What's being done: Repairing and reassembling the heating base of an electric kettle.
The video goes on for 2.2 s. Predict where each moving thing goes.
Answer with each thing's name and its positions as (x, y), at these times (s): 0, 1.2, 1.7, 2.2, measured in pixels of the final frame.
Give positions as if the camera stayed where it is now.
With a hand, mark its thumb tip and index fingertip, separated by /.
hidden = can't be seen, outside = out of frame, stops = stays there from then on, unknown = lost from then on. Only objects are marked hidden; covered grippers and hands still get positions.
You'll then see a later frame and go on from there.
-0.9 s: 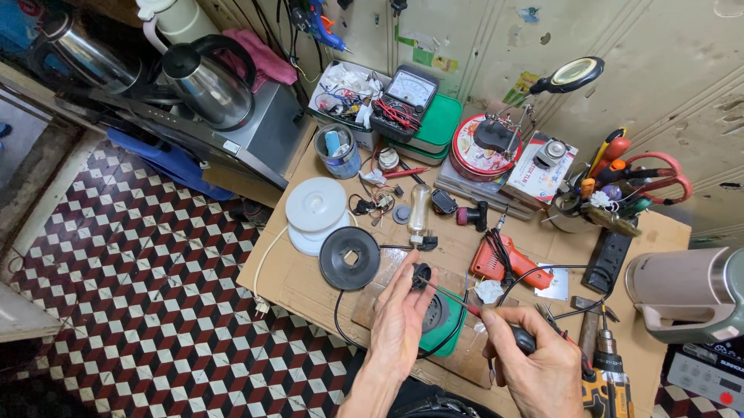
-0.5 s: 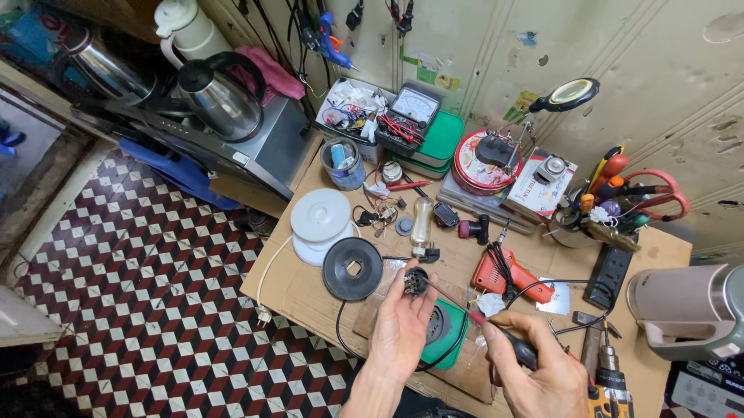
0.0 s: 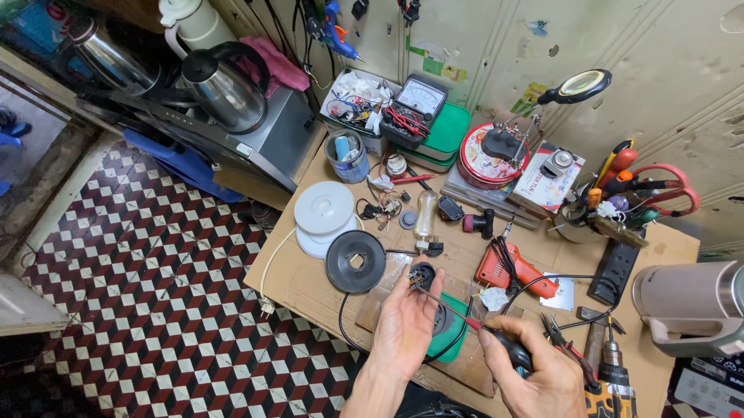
screwdriver with black and red handle: (484, 330) (469, 326) (470, 326) (464, 330)
right hand: (481, 337)/(493, 324) (466, 338)/(474, 319) stops

